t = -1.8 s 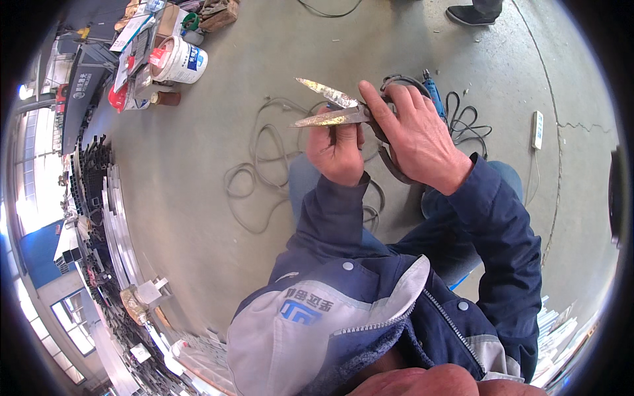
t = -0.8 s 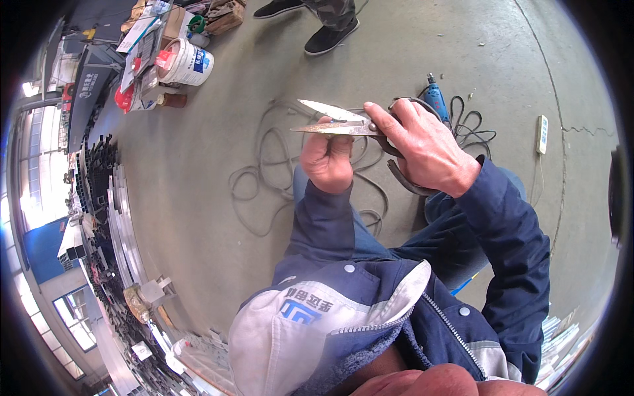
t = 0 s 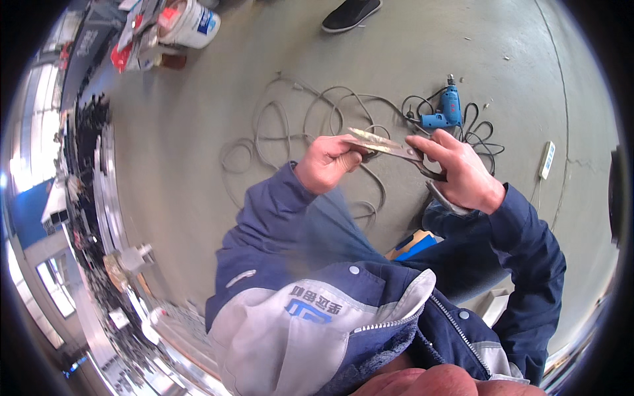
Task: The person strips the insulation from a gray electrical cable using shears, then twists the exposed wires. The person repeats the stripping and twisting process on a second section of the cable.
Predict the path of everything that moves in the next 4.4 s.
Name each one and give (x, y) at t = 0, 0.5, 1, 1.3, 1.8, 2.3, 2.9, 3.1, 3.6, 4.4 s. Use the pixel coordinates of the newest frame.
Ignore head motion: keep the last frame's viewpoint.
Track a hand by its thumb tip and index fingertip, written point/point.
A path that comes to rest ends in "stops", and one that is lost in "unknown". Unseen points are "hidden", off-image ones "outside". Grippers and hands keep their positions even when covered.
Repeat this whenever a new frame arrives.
large metal shears with black handles: (412, 154) (404, 123) (407, 166) (407, 166) (407, 166) (407, 166) (407, 166) (407, 166) (408, 160) (403, 131)
long gray electrical cable: (361, 150) (296, 125) (333, 129) (345, 148) (354, 149) (355, 140) (354, 132) (354, 134) (349, 132) (357, 133)
left hand: (353, 159)/(363, 156) (289, 130)/(298, 133) (332, 136)/(333, 135) (351, 154)/(347, 149) (350, 151)/(350, 155) (354, 141)/(349, 149) (354, 140)/(349, 142) (353, 138)/(351, 143) (350, 136)/(351, 140) (358, 137)/(358, 141)
right hand: (440, 179)/(414, 141) (429, 134)/(414, 118) (388, 144)/(383, 136) (353, 148)/(345, 142) (357, 151)/(356, 148) (358, 143)/(364, 142) (357, 126)/(357, 135) (361, 135)/(358, 137) (421, 175)/(409, 154) (421, 149)/(390, 134)

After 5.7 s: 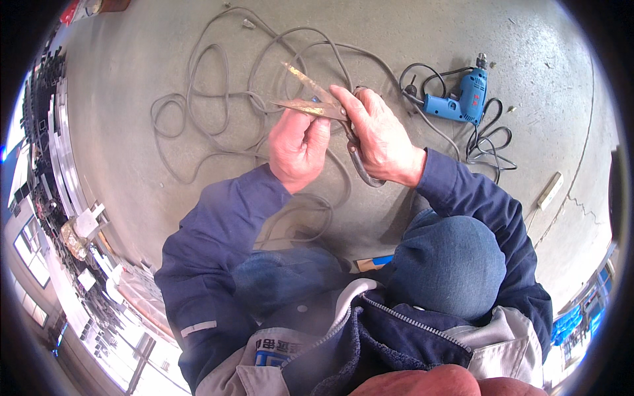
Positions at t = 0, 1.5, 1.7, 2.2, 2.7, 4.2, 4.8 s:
large metal shears with black handles: (345, 114) (403, 143) (394, 141) (391, 155) stops
long gray electrical cable: (313, 111) (261, 123) (270, 127) (236, 125) (142, 175) (151, 180) (157, 162)
left hand: (323, 118)/(326, 111) (252, 134)/(261, 137) (260, 136)/(270, 141) (230, 141)/(231, 137) (146, 181)/(164, 191) (136, 179)/(170, 192) (149, 165)/(173, 170)
right hand: (347, 132)/(335, 91) (408, 161)/(406, 138) (406, 160)/(397, 134) (247, 136)/(256, 118) (131, 180)/(133, 180) (147, 186)/(151, 179) (145, 165)/(158, 161)

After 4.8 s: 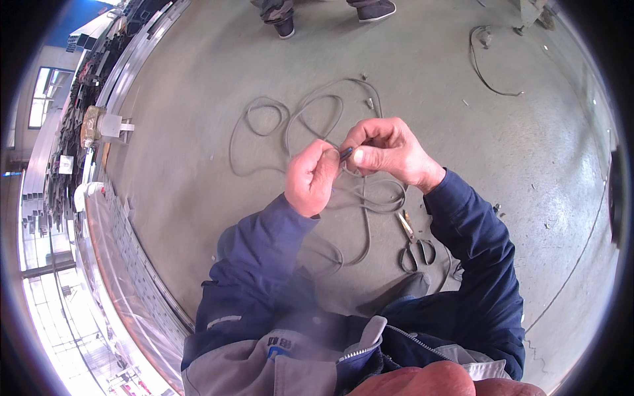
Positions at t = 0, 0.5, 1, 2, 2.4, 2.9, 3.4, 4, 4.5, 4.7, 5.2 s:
left hand: (334, 152)/(335, 165) (335, 150)/(332, 161) (359, 164)/(346, 162) (351, 165)/(347, 167) (341, 157)/(345, 167) (330, 141)/(336, 152) (340, 148)/(341, 153) (344, 149)/(347, 163) (343, 142)/(348, 154) (344, 142)/(351, 154) (340, 136)/(344, 144)
right hand: (350, 153)/(348, 156) (345, 158)/(343, 157) (356, 151)/(358, 160) (361, 162)/(362, 158) (359, 164)/(365, 155) (347, 182)/(355, 175) (358, 148)/(356, 139) (364, 160)/(363, 150) (365, 161)/(366, 152) (364, 160)/(365, 151) (363, 166)/(362, 156)

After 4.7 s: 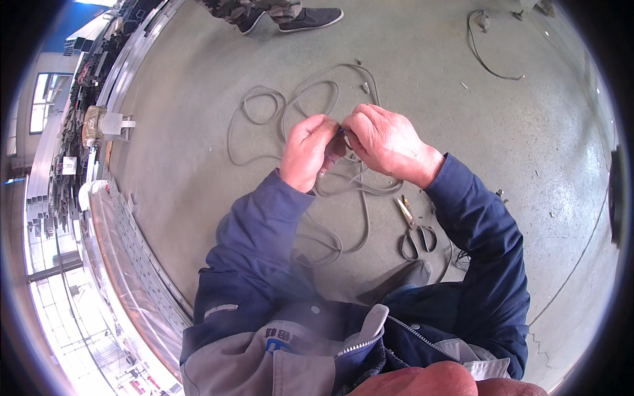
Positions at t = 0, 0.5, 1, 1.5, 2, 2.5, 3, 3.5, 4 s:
long gray electrical cable: (341, 131) (336, 138) (337, 130) (336, 142) (346, 128) (348, 123) (353, 121) (368, 136) (379, 179)
left hand: (332, 123)/(339, 135) (327, 117)/(332, 125) (333, 121)/(335, 129) (331, 124)/(337, 130) (342, 123)/(343, 127) (344, 121)/(353, 126) (351, 130)/(357, 140) (366, 148)/(369, 156) (378, 193)/(375, 197)
right hand: (352, 141)/(352, 131) (352, 147)/(350, 136) (342, 150)/(348, 144) (337, 164)/(348, 162) (346, 144)/(359, 147) (347, 147)/(354, 139) (352, 127)/(349, 117) (359, 110)/(356, 128) (376, 152)/(368, 166)

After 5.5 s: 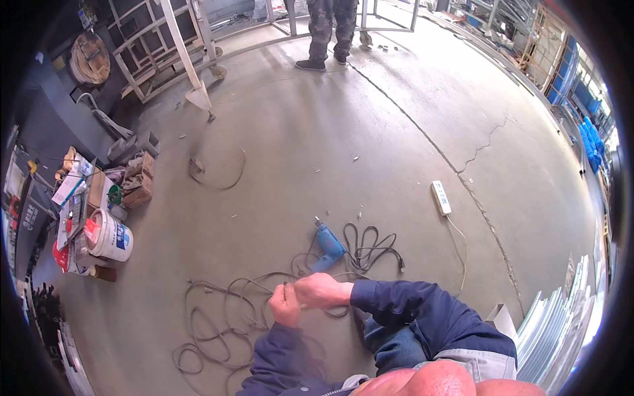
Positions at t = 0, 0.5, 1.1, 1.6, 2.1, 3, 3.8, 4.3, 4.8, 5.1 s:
large metal shears with black handles: (335, 309) (335, 309) (335, 309) (323, 301) (329, 285) (327, 299) (337, 316) (327, 314) (328, 310) (324, 309)
long gray electrical cable: (289, 285) (284, 288) (267, 283) (267, 285) (284, 286) (306, 297) (308, 324) (310, 324) (309, 312) (304, 303)
left hand: (287, 284)/(289, 295) (280, 284)/(282, 292) (264, 288)/(269, 289) (261, 290)/(267, 294) (277, 288)/(283, 297) (298, 300)/(296, 307) (302, 328)/(300, 327) (305, 327)/(308, 323) (304, 313)/(305, 310) (298, 303)/(298, 301)
right hand: (295, 297)/(302, 293) (291, 304)/(290, 296) (305, 287)/(305, 279) (333, 307)/(322, 295) (333, 301)/(321, 289) (344, 309)/(317, 293) (353, 321)/(335, 308) (344, 320)/(317, 304) (341, 316)/(318, 299) (338, 325)/(317, 301)

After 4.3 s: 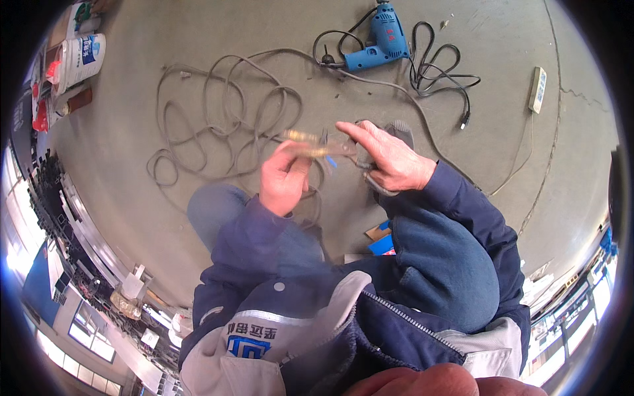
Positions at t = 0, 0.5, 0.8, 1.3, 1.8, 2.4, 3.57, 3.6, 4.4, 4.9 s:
large metal shears with black handles: (349, 151) (353, 141) (350, 141) (375, 108) (380, 117) (382, 120) (416, 121) (415, 120) (383, 134) (384, 126)
long gray electrical cable: (317, 157) (322, 139) (317, 121) (349, 81) (353, 79) (354, 101) (336, 113) (336, 111) (346, 113) (350, 115)
left hand: (306, 161)/(314, 154) (313, 139)/(316, 135) (306, 119)/(309, 116) (388, 176)/(385, 171) (391, 173)/(397, 165) (383, 163)/(392, 188) (334, 124)/(328, 121) (333, 121)/(327, 118) (345, 124)/(341, 120) (347, 127)/(347, 118)
right hand: (369, 168)/(340, 130) (366, 158)/(344, 118) (359, 174)/(340, 122) (366, 129)/(371, 93) (366, 133)/(372, 106) (394, 122)/(385, 109) (415, 150)/(403, 115) (418, 148)/(406, 112) (389, 173)/(383, 121) (379, 164)/(384, 115)

